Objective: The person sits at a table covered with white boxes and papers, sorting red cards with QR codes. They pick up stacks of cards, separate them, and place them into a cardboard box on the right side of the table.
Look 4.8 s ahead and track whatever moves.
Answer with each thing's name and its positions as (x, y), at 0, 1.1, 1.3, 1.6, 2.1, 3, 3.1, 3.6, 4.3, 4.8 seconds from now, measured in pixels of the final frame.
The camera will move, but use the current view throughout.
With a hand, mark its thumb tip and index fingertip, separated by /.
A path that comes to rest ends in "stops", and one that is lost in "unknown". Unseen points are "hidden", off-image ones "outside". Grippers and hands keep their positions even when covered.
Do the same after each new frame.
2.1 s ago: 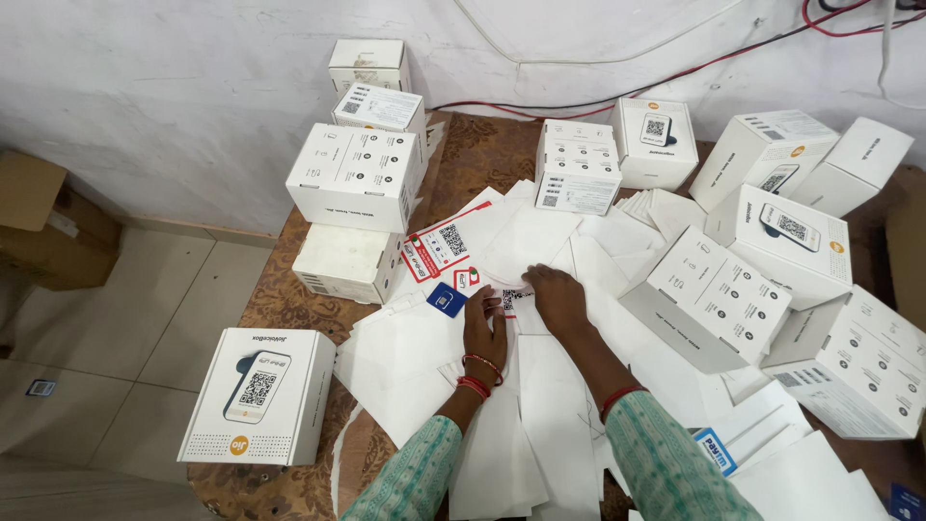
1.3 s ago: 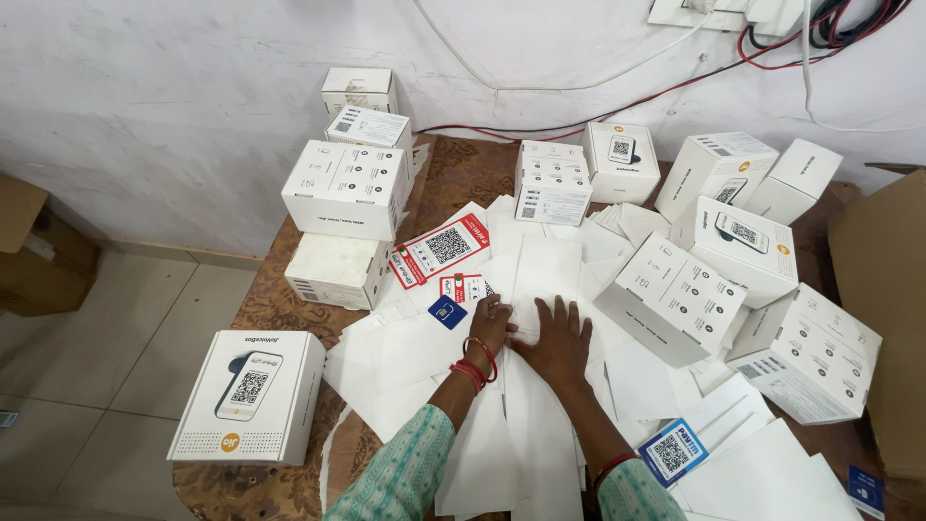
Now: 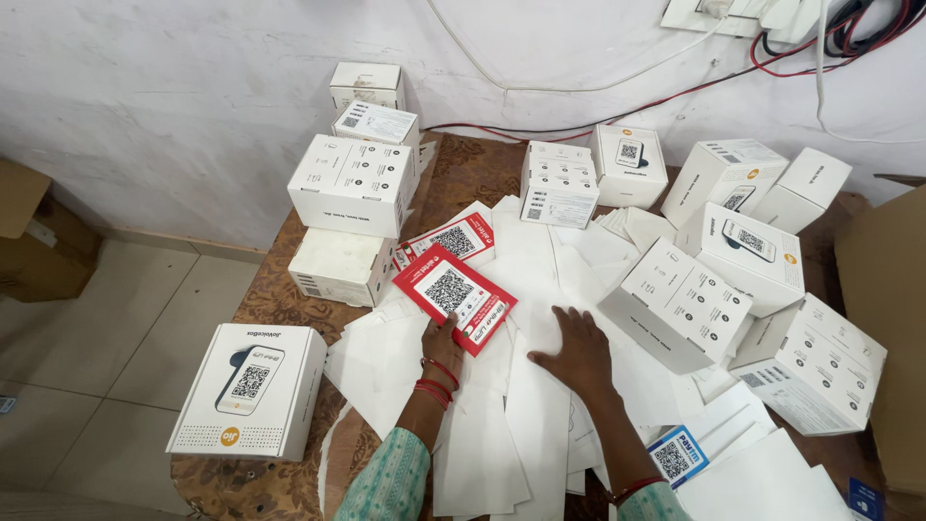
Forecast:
stack of red QR cards: (453, 297) (478, 303) (475, 305) (469, 300) (466, 296) (455, 298) (455, 298) (466, 298) (466, 316) (468, 319)
small bunch of red QR cards: hidden hidden hidden hidden hidden (521, 254) (519, 254) (536, 250) (500, 279) (487, 302)
left hand: (454, 314)/(454, 308) (477, 326)/(477, 318) (472, 323)/(470, 315) (462, 322)/(459, 311) (462, 318)/(459, 307) (450, 318)/(453, 310) (451, 317)/(454, 308) (460, 317)/(461, 302) (456, 314)/(465, 305) (466, 316)/(475, 313)
right hand: (533, 351)/(558, 302) (503, 343)/(504, 340) (508, 331)/(506, 332) (527, 284)/(559, 260) (503, 285)/(527, 255) (489, 281)/(494, 265) (489, 280)/(495, 272) (566, 277)/(567, 282) (531, 315)/(527, 319) (527, 314)/(544, 303)

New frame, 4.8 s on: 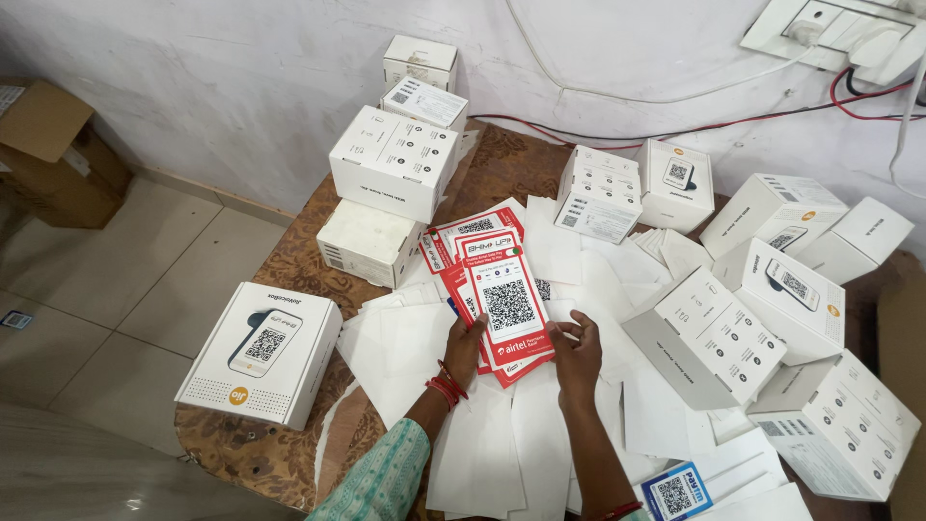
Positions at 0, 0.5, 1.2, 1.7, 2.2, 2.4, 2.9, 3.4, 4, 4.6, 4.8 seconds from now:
stack of red QR cards: (485, 318) (488, 324) (498, 326) (494, 307) (497, 317) (507, 318) (486, 320) (483, 316) stops
small bunch of red QR cards: (508, 305) (517, 305) (513, 332) (533, 331) (550, 304) (513, 317) hidden hidden hidden hidden hidden
red Airtel QR card: hidden hidden hidden hidden hidden hidden hidden (559, 252) (569, 250) (483, 314) hidden
left hand: (483, 315)/(492, 313) (470, 309)/(490, 315) (473, 310)/(488, 308) (489, 321)/(490, 312) (483, 316)/(496, 317) (478, 314)/(496, 316) (476, 311)/(487, 308) (469, 305)/(481, 305) (469, 303)/(481, 301) (476, 311)/(485, 303) (477, 314)/(484, 305)
right hand: (548, 325)/(565, 316) (552, 329)/(553, 330) (532, 350)/(536, 355) (554, 346)/(555, 346) (563, 326)/(563, 320) (524, 335)/(539, 312) (523, 309)/(528, 293) (551, 273)/(549, 263) (594, 289)/(601, 286) (505, 359)/(503, 369) (532, 339)/(527, 363)

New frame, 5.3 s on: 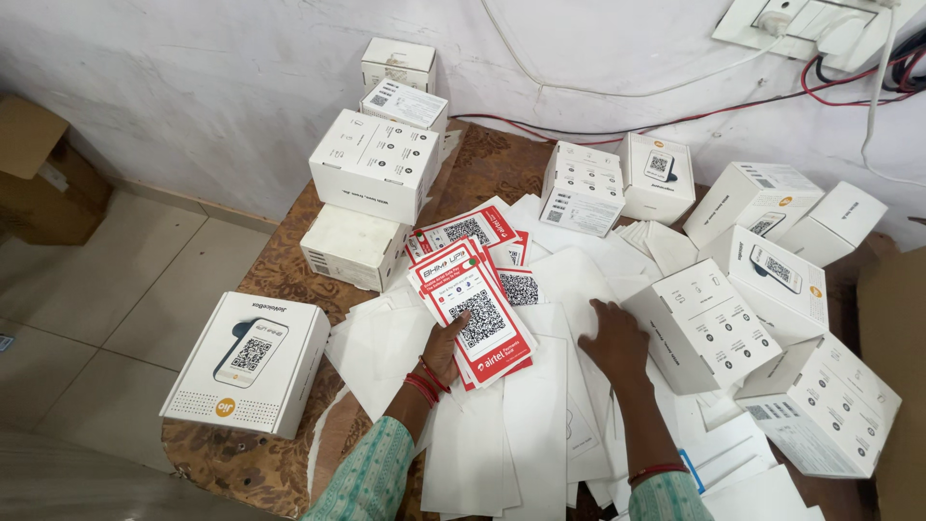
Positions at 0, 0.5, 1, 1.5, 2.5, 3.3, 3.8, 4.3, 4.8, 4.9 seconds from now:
stack of red QR cards: (473, 313) (475, 325) (505, 352) stops
red Airtel QR card: (576, 287) (573, 299) (583, 289) (603, 289) hidden hidden hidden hidden hidden hidden
red Airtel QR card: hidden hidden hidden hidden (594, 315) (513, 349) hidden hidden hidden hidden
left hand: (469, 312)/(475, 305) (472, 322)/(478, 317) (501, 348)/(504, 341) (504, 350)/(507, 346) (504, 356)/(508, 346) (479, 340)/(501, 341) (497, 350)/(504, 347) stops
right hand: (582, 342)/(598, 303) (565, 341)/(597, 298) (599, 313)/(607, 317) (637, 293)/(641, 308) (572, 372)/(576, 332) (532, 394)/(533, 393) (583, 377)/(610, 347) (597, 339)/(607, 339) (619, 349)/(625, 362) (629, 347)/(631, 360)

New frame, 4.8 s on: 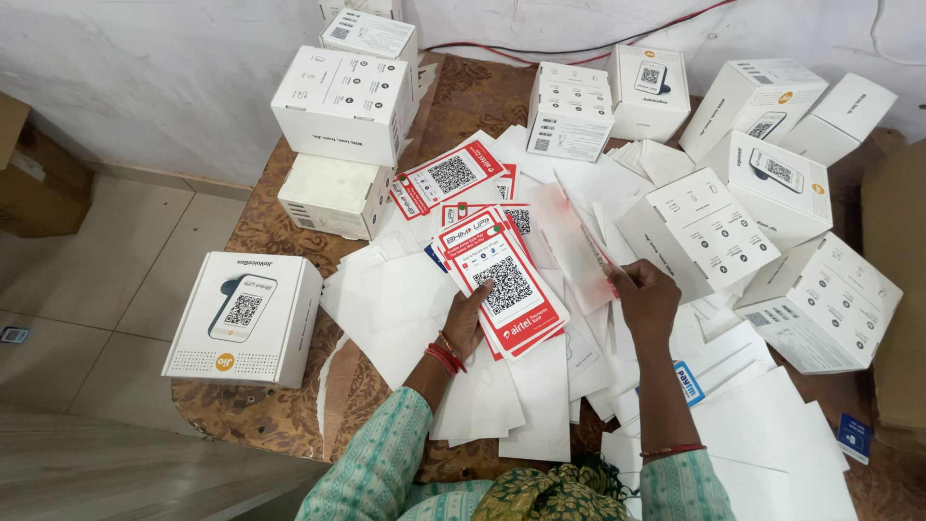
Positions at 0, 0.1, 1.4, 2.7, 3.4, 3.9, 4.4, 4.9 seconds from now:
stack of red QR cards: (501, 284) (502, 283) (501, 281) (495, 286) (475, 271) (481, 278) stops
red Airtel QR card: hidden hidden (562, 249) (554, 250) (598, 238) (496, 262) hidden hidden
left hand: (490, 281)/(496, 276) (489, 281)/(496, 276) (493, 281)/(498, 275) (489, 286)/(496, 278) (468, 268)/(475, 264) (458, 273)/(472, 275) (472, 282)/(477, 278) (469, 279)/(476, 276)
right hand: (611, 265)/(618, 278) (621, 261)/(624, 274) (562, 302)/(595, 251) (535, 292)/(580, 254) (610, 257)/(623, 246) (519, 277)/(526, 252) (545, 238)/(550, 209) (530, 233)/(545, 202)

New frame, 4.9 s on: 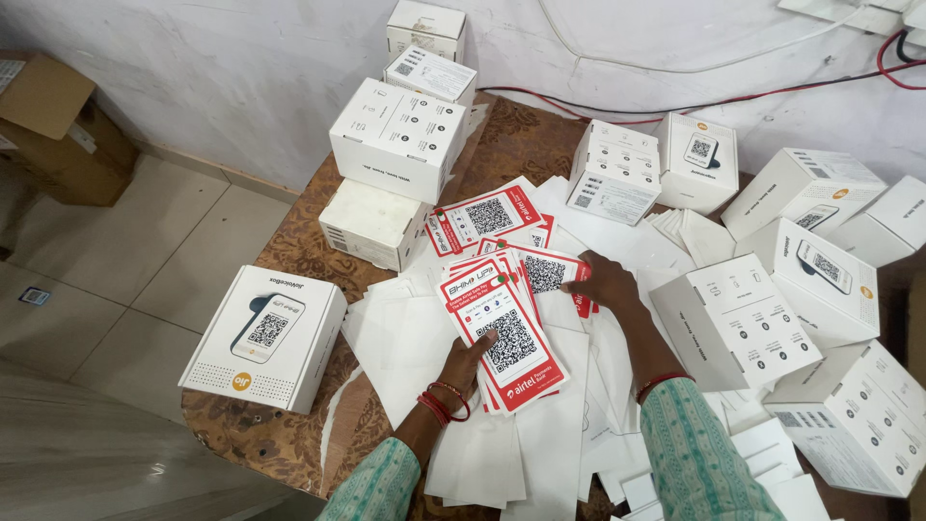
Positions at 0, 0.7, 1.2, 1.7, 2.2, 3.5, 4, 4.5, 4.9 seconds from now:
stack of red QR cards: (503, 336) (504, 334) (502, 340) (504, 344) (546, 334) (448, 293) (449, 287) (482, 322) (492, 329)
bunch of red Airtel QR cards: (544, 274) (595, 234) (515, 337) hidden hidden hidden hidden hidden hidden
small pile of red QR cards: (485, 217) (485, 217) (485, 217) (485, 217) (485, 217) (476, 196) (567, 269) (535, 301) (497, 340)
left hand: (495, 333)/(500, 329) (496, 332)/(500, 326) (493, 329)/(498, 327) (511, 350)/(511, 334) (540, 358)/(537, 343) (462, 314)/(459, 322) (459, 312)/(458, 322) (461, 321)/(469, 346) (481, 333)/(481, 345)
right hand: (561, 291)/(580, 261) (638, 254)/(645, 260) (556, 359)/(562, 359) (530, 356)/(542, 333) (554, 357)/(555, 340) (510, 201)/(529, 180) (619, 294)/(621, 288) (556, 335)/(570, 315) (527, 367)/(561, 344)

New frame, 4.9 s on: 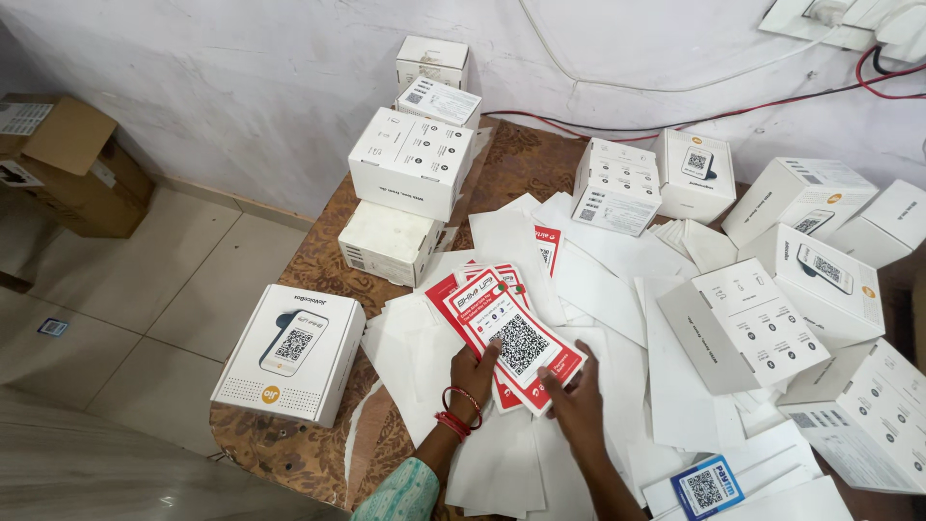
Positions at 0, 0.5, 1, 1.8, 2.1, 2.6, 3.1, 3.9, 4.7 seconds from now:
stack of red QR cards: (508, 337) (551, 374) (564, 337) (787, 363) outside outside outside outside outside
left hand: (498, 341)/(498, 353) (552, 397)/(553, 374) (560, 366)/(551, 353) (795, 430)/(785, 414) outside outside outside outside outside
right hand: (544, 371)/(575, 349) (561, 376)/(561, 363) (563, 364)/(562, 353) (831, 412)/(829, 385) outside outside outside outside outside

